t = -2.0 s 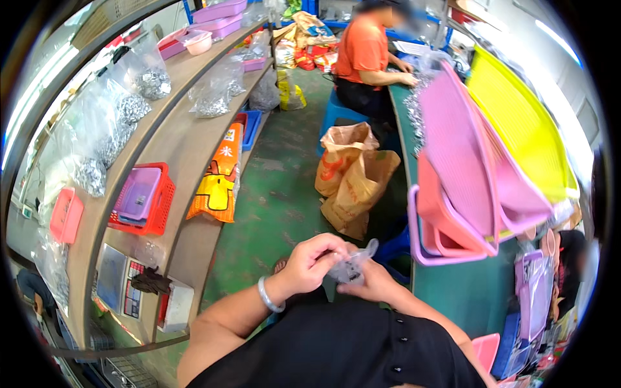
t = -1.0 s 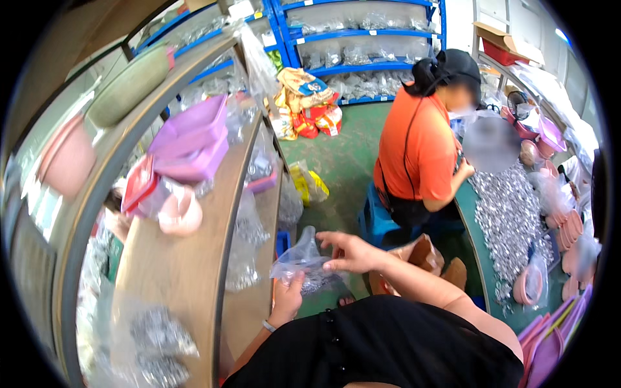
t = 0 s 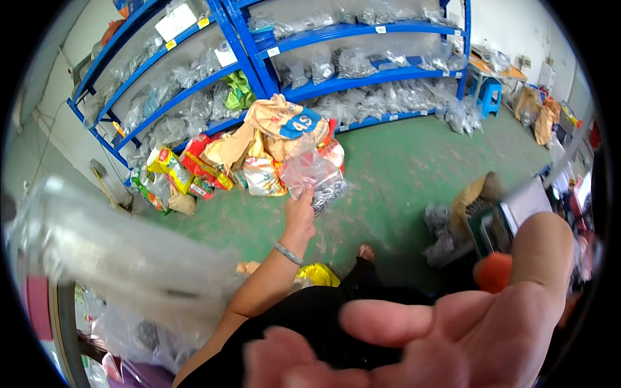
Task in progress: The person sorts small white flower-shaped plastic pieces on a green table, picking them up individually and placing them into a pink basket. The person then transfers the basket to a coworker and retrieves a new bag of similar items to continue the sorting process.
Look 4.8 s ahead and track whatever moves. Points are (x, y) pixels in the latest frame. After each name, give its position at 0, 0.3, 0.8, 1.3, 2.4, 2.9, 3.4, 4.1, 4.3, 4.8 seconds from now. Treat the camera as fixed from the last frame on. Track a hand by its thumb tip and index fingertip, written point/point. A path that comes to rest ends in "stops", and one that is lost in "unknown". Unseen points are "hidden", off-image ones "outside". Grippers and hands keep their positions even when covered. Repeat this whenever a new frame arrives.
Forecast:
small clear bag of metal parts: (316, 181) (307, 99) (320, 28) (349, 16) (345, 19) hidden hidden hidden hidden hidden
left hand: (311, 182)/(315, 181) (302, 96)/(306, 96) (315, 27)/(319, 30) (341, 12)/(345, 13) (339, 13)/(340, 15) (321, 27)/(324, 20) (394, 16)/(400, 17) (439, 164)/(444, 172) (422, 271)/(423, 287) outside
right hand: (432, 335)/(408, 372) (426, 78)/(422, 65) (440, 120)/(441, 117) (390, 53)/(392, 52) (350, 18)/(350, 19) (369, 33)/(368, 31) (394, 96)/(401, 100) (365, 242)/(367, 258) (336, 331)/(333, 342) outside

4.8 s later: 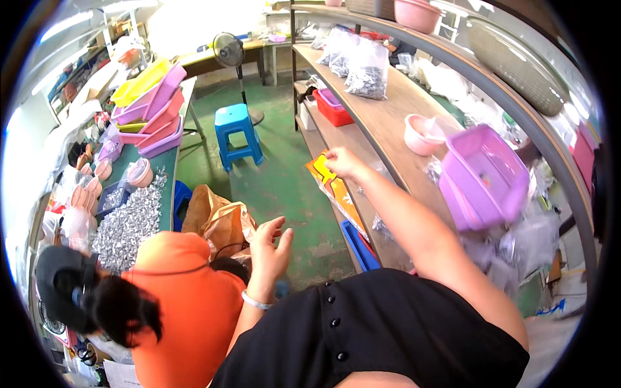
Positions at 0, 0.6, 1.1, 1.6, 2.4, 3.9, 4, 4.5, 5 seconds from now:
large clear plastic bag for white pieces: (332, 48) (332, 48) (332, 48) (329, 52) (219, 71) (167, 126) (164, 124) (160, 117) (157, 109)
pink plastic basket: hidden hidden (161, 105) (161, 105) (161, 105) (168, 92) stops
left hand: (287, 232)/(280, 219) (246, 142)/(243, 139) (237, 110)/(236, 110) (240, 87)/(238, 88) (205, 81)/(216, 74) (156, 114)/(154, 119) (152, 111)/(152, 115) (147, 99)/(148, 102) (150, 81)/(150, 85)
right hand: (324, 164)/(324, 158) (307, 84)/(313, 82) (341, 45)/(358, 47) (348, 39)/(349, 42) (218, 50)/(219, 53) (178, 95)/(177, 94) (178, 94)/(177, 93) (176, 97)/(175, 97) (173, 96)/(172, 96)

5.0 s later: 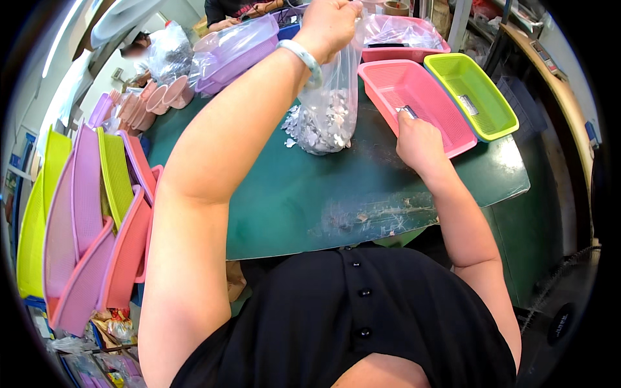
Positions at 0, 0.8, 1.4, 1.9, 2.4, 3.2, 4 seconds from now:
large clear plastic bag for white pieces: (328, 102) (267, 76) (251, 138) (218, 171) (135, 153) (209, 116) (228, 115)
pink plastic basket: (415, 105) (416, 115) (414, 126) (414, 126) (288, 77) (224, 170) (216, 160)
left hand: (361, 4)/(361, 17) outside (172, 123)/(169, 120) (183, 178)/(162, 150) (89, 170)/(88, 149) (169, 111)/(175, 107) (228, 157)/(207, 134)
right hand: (408, 135)/(408, 129) (392, 144)/(402, 115) (325, 129)/(322, 123) (320, 162)/(313, 126) (354, 109)/(342, 101) (252, 152)/(258, 130) (311, 115)/(302, 105)

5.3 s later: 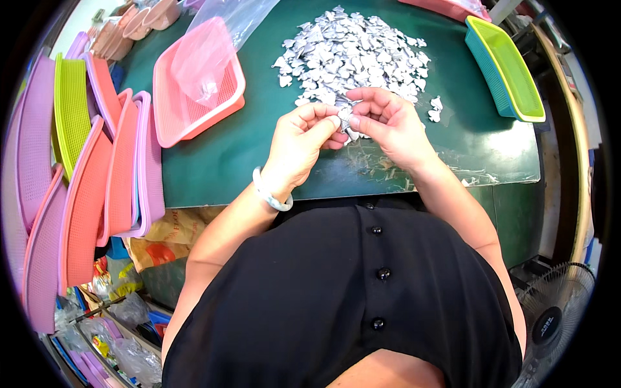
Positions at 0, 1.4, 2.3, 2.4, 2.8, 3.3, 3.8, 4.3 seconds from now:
small white spade-shaped piece: (344, 118) (321, 134) (323, 130) (323, 131) (325, 132) (327, 133) (327, 133) (319, 129)
left hand: (334, 118)/(339, 114) (309, 132)/(317, 130) (307, 129)/(316, 129) (305, 130)/(316, 129) (308, 133)/(318, 131) (315, 135)/(322, 133) (316, 136)/(322, 134) (309, 125)/(325, 116)
right hand: (353, 119)/(348, 98) (329, 135)/(321, 110) (337, 122)/(327, 107) (338, 122)/(327, 107) (337, 131)/(328, 109) (337, 133)/(329, 112) (337, 135)/(328, 113) (336, 130)/(329, 108)

